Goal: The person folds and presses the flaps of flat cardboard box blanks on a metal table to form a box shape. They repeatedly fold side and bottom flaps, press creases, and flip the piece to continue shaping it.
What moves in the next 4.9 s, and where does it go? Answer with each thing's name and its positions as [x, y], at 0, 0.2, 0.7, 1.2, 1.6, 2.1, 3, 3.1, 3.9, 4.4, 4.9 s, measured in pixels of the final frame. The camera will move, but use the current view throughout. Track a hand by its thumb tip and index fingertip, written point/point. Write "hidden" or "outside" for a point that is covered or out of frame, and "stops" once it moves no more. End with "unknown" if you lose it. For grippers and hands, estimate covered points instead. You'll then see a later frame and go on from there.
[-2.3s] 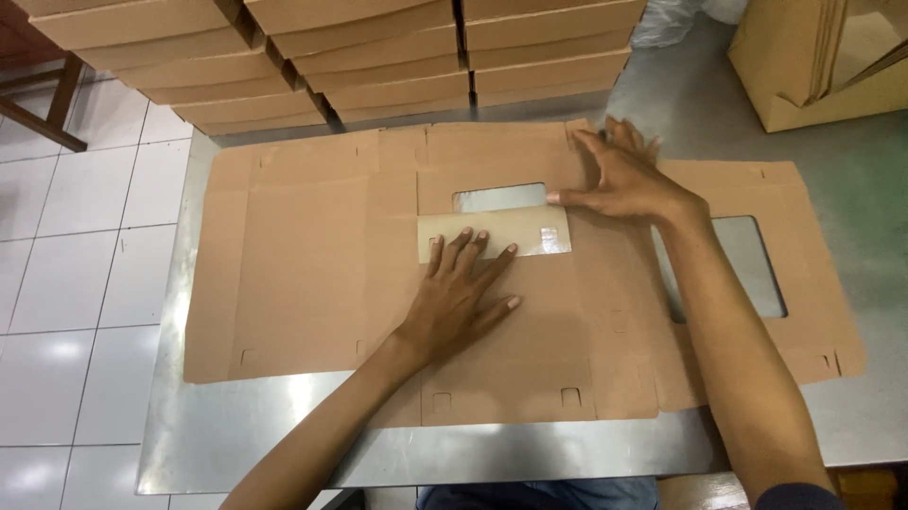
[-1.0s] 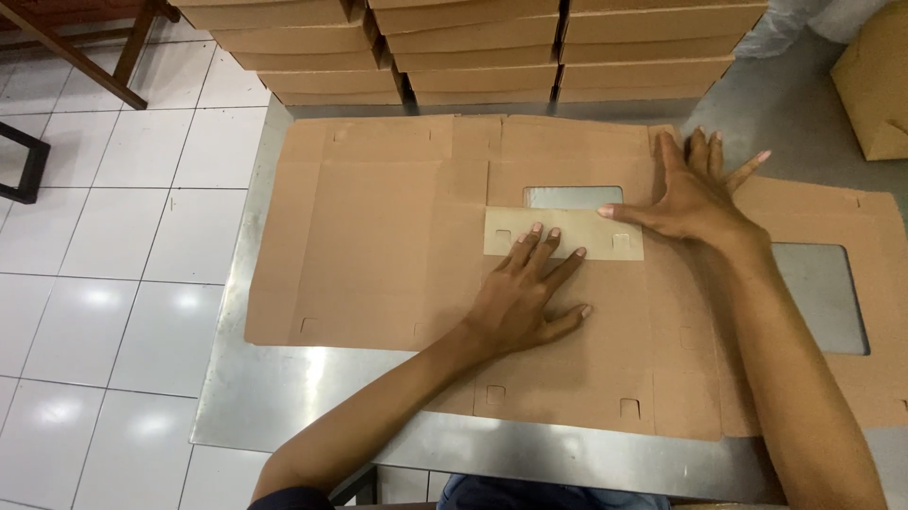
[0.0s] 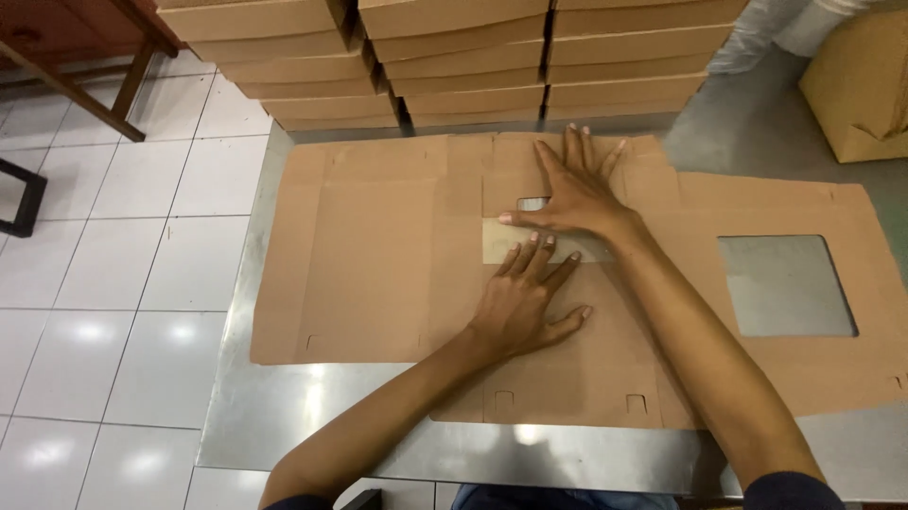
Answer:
brown cardboard box blank with window: [559, 290] [558, 289] [559, 289] [565, 289] [564, 289] [563, 290] [568, 284] [552, 271] stops
left hand: [584, 308]/[579, 256] [581, 310]/[578, 257] [583, 309]/[582, 256] [591, 313]/[579, 253] [591, 313]/[579, 256] [589, 315]/[578, 256] [587, 309]/[585, 251] [570, 299]/[563, 246] [564, 283]/[565, 236] [565, 279]/[567, 229] [564, 279]/[561, 226]
right hand: [502, 225]/[539, 143] [571, 226]/[605, 150] [606, 228]/[635, 154] [577, 226]/[632, 130] [518, 225]/[566, 128] [482, 230]/[519, 141] [505, 218]/[528, 157] [523, 219]/[536, 169] [581, 389]/[577, 358] [576, 396]/[568, 366] [609, 402]/[584, 369]

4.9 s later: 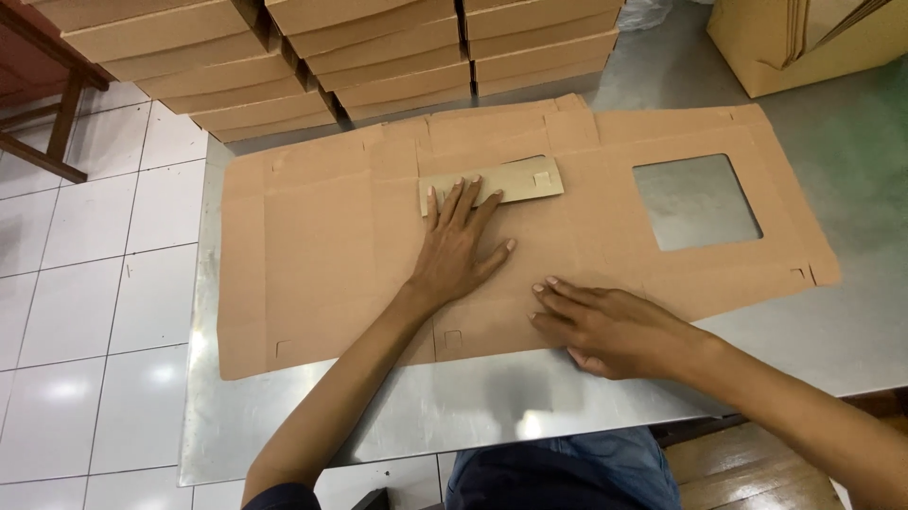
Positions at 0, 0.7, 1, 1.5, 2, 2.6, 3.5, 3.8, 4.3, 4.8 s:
left hand: [512, 243]/[502, 193] [510, 256]/[500, 206] [478, 272]/[487, 195] [479, 271]/[491, 197] [480, 271]/[476, 178] [474, 275]/[457, 168] [474, 273]/[462, 172] [471, 272]/[460, 172] [471, 270]/[456, 166] [469, 272]/[462, 173]
right hand: [569, 350]/[543, 324] [545, 280]/[538, 248] [543, 277]/[551, 220] [574, 285]/[586, 207] [483, 292]/[494, 194] [477, 298]/[493, 207] [552, 290]/[590, 205] [501, 289]/[527, 193] [420, 297]/[447, 189] [513, 290]/[536, 194]

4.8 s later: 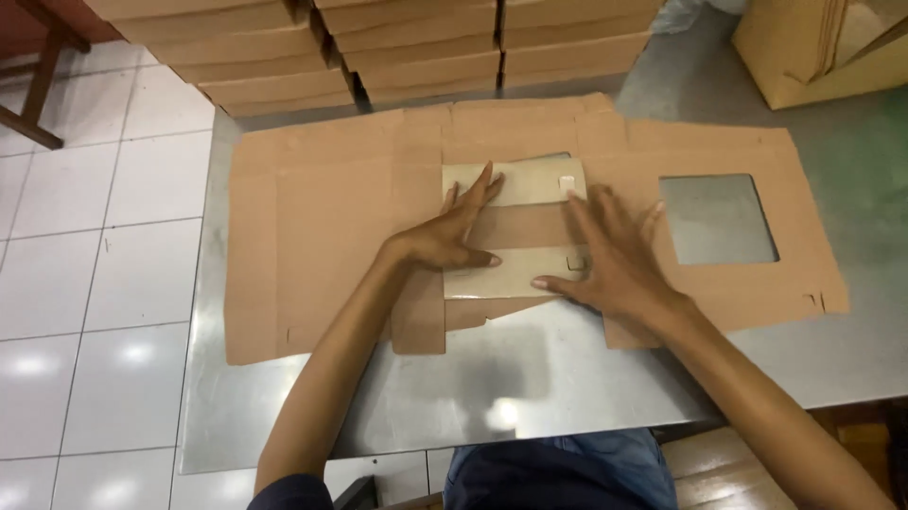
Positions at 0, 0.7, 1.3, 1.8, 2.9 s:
brown cardboard box blank with window: [518, 227] [519, 225] [517, 227] [517, 228] [553, 234]
left hand: [490, 267]/[490, 165] [499, 261]/[498, 168] [502, 266]/[499, 169] [496, 263]/[495, 163] [500, 149]/[516, 140]
right hand: [537, 287]/[566, 191] [571, 287]/[597, 200] [463, 297]/[487, 199] [444, 296]/[480, 204] [582, 326]/[584, 335]

